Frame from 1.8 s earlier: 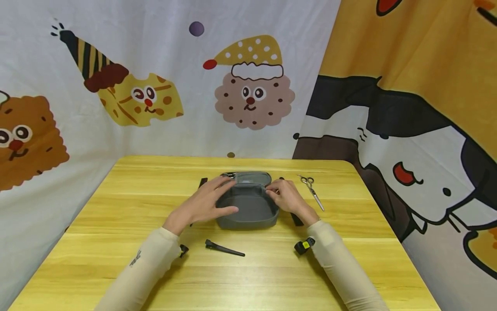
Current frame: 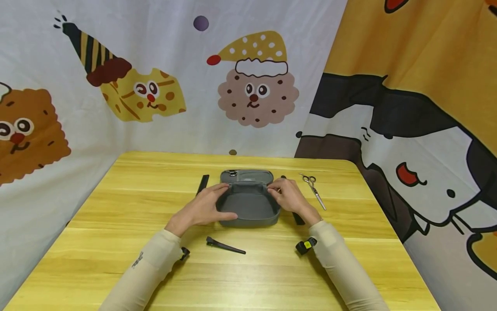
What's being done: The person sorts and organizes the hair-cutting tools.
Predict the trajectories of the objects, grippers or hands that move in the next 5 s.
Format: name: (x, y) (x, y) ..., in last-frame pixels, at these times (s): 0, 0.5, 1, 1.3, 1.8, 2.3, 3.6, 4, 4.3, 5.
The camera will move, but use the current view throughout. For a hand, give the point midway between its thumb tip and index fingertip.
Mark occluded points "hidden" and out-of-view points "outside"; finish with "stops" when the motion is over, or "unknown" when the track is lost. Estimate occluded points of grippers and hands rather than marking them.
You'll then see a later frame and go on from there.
right hand: (268, 190) (269, 188) (273, 183) (277, 182) (292, 178) (311, 182) (316, 193) (317, 195) (319, 198) (320, 194)

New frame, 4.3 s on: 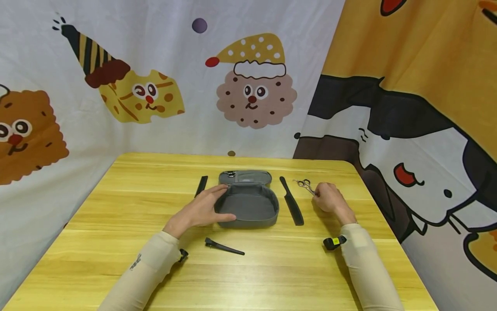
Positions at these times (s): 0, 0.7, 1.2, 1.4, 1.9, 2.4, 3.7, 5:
silver hair-cutting scissors: (312, 192) (312, 187) (306, 177) (302, 175) (290, 177) (274, 184) (260, 198) (253, 203)
right hand: (318, 199) (318, 194) (312, 182) (308, 180) (297, 182) (282, 190) (267, 202) (260, 205)

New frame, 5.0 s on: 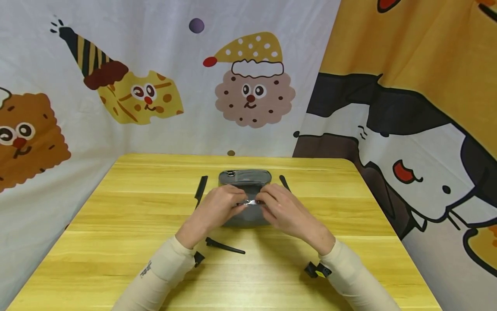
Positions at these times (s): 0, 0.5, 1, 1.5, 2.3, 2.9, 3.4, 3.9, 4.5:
silver hair-cutting scissors: (251, 202) (245, 203) (243, 204) (243, 206) (244, 205) (242, 199) (246, 193) stops
left hand: (249, 206) (245, 208) (239, 210) (239, 212) (242, 212) (245, 193) (243, 186) (244, 187) (245, 190)
right hand: (259, 204) (257, 204) (256, 202) (258, 203) (261, 200) (266, 195) (265, 198) stops

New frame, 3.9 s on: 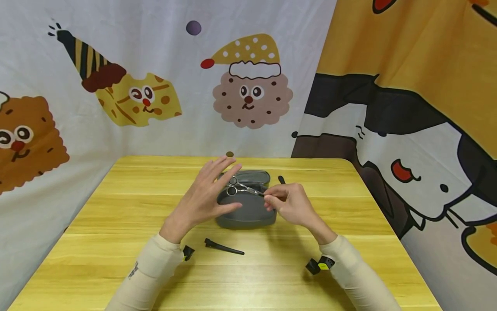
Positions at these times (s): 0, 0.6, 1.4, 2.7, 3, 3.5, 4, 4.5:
silver hair-cutting scissors: (248, 190) (248, 191) (248, 193) (247, 194) (246, 193) (238, 187) (229, 181) (222, 179)
left hand: (242, 187) (243, 191) (242, 194) (239, 193) (239, 192) (231, 187) (222, 183) (217, 181)
right hand: (265, 199) (264, 200) (264, 201) (258, 200) (255, 197) (257, 197) (266, 188) (271, 187)

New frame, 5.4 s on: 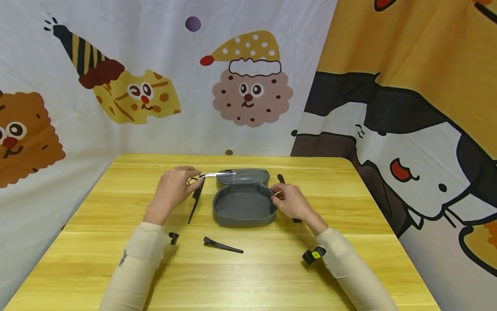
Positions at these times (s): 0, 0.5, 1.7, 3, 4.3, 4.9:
silver hair-cutting scissors: (208, 175) (206, 177) (206, 178) (218, 176) (232, 176) (237, 177)
left hand: (202, 177) (201, 180) (205, 180) (220, 178) (231, 177) (234, 177)

